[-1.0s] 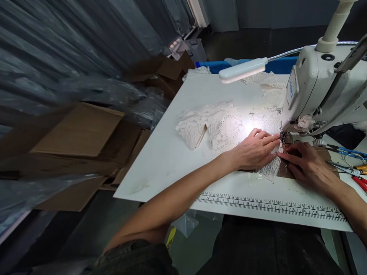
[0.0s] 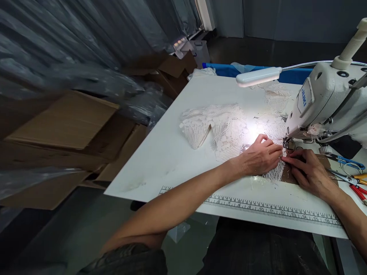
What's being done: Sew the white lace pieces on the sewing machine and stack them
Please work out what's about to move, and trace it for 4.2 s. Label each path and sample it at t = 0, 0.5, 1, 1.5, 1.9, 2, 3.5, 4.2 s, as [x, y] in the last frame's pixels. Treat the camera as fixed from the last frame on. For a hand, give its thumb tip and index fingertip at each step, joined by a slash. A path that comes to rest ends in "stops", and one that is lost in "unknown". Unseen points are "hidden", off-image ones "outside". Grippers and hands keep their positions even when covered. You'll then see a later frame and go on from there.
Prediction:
white lace piece: [274, 167] [275, 165] [275, 161] [271, 151] [272, 154] [272, 154] [274, 153] [275, 155]
left hand: [280, 157]/[281, 155] [282, 156]/[280, 151] [280, 150]/[282, 143] [265, 127]/[268, 123] [226, 149]/[214, 154] [223, 148]/[215, 155] [252, 126]/[253, 120] [284, 163]/[280, 163]
right hand: [293, 165]/[281, 159] [291, 162]/[282, 154] [292, 161]/[282, 152] [295, 166]/[285, 155] [293, 169]/[284, 157] [291, 169]/[283, 158] [306, 159]/[294, 153] [286, 170]/[286, 163]

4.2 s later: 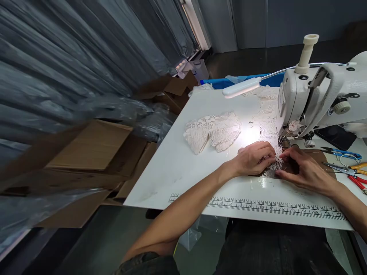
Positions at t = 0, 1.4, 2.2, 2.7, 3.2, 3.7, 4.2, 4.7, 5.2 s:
white lace piece: [269, 154] [270, 152] [270, 152] [269, 146] [268, 141] [266, 138] [265, 135] [264, 132] [265, 131]
left hand: [277, 160]/[274, 161] [276, 163]/[274, 166] [275, 173]/[273, 169] [276, 175]/[271, 168] [274, 172]/[273, 162] [276, 168]/[276, 155] [276, 165]/[274, 152] [277, 166]/[276, 147] [276, 162]/[276, 142]
right hand: [281, 167]/[280, 160] [289, 157]/[279, 153] [288, 159]/[278, 155] [288, 160]/[278, 157] [287, 157]/[278, 151] [287, 157]/[278, 150] [287, 155]/[278, 150] [294, 149]/[287, 148] [293, 146]/[290, 145]

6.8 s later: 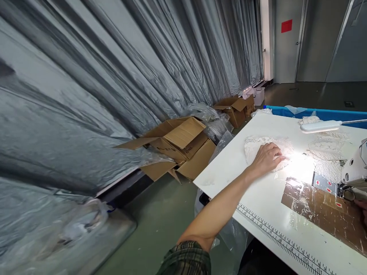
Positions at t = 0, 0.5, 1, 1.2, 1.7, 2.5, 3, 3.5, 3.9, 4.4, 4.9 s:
white lace piece: [265, 150] [285, 168] [321, 211] [320, 212] [330, 232] [335, 258] [343, 216] [325, 211] [313, 207] stops
left hand: [284, 158]/[280, 157] [295, 166]/[292, 173] [311, 185]/[309, 180] [312, 188]/[306, 187] [334, 220]/[327, 216] [329, 233]/[331, 230] [327, 208]/[327, 196] [332, 202]/[325, 188] [310, 199]/[310, 182] [311, 192]/[310, 180] [311, 193]/[309, 180]

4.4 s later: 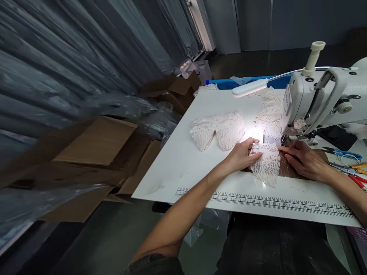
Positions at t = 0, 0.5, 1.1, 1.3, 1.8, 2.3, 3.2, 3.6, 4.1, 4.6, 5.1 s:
white lace piece: [265, 162] [265, 163] [265, 163] [265, 163] [266, 163] [265, 164] [268, 164] [267, 165] [271, 169] [267, 171] [268, 170]
left hand: [261, 154]/[260, 144] [261, 155]/[260, 144] [259, 156]/[259, 145] [260, 155]/[259, 145] [261, 157]/[260, 145] [263, 159]/[257, 142] [277, 163]/[274, 157] [273, 148]/[270, 148] [280, 156]/[277, 154] [279, 161]/[277, 137] [276, 155]/[276, 138]
right hand: [286, 154]/[275, 148] [286, 158]/[276, 150] [288, 166]/[275, 163] [287, 166]/[275, 163] [286, 166]/[275, 164] [287, 166]/[275, 164] [286, 165]/[276, 162] [287, 167]/[276, 163] [280, 160]/[273, 149] [276, 154]/[273, 142] [278, 154]/[276, 141]

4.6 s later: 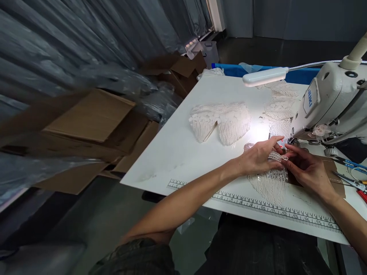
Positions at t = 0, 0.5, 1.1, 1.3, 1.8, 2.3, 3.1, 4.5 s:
white lace piece: [271, 176] [271, 175] [271, 176] [271, 176] [273, 175] [273, 175] [279, 168] [278, 165]
left hand: [285, 166]/[287, 140] [282, 159]/[285, 140] [283, 160]/[285, 141] [284, 160]/[285, 141] [282, 154]/[283, 142] [284, 160]/[279, 163] [287, 172]/[287, 153] [283, 170]/[287, 153]
right hand: [284, 159]/[281, 145] [286, 159]/[284, 144] [286, 157]/[285, 145] [286, 157]/[285, 145] [295, 162]/[288, 157] [295, 177]/[282, 173] [304, 164]/[291, 162] [298, 174]/[285, 173]

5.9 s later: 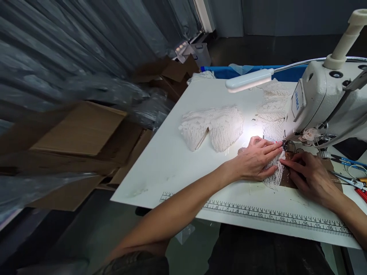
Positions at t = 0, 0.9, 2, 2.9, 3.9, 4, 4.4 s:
white lace piece: [272, 163] [273, 162] [270, 153] [275, 154] stops
left hand: [277, 166]/[282, 150] [278, 165]/[281, 158] [274, 134]/[276, 130] [282, 166]/[277, 166] [277, 166]/[278, 167] [279, 168]/[278, 168] [279, 169]/[275, 171]
right hand: [292, 168]/[279, 161] [291, 168]/[280, 162] [293, 166]/[282, 157] [286, 174]/[286, 171] [291, 178]/[279, 174] [290, 178]/[279, 174] [295, 173]/[283, 171]

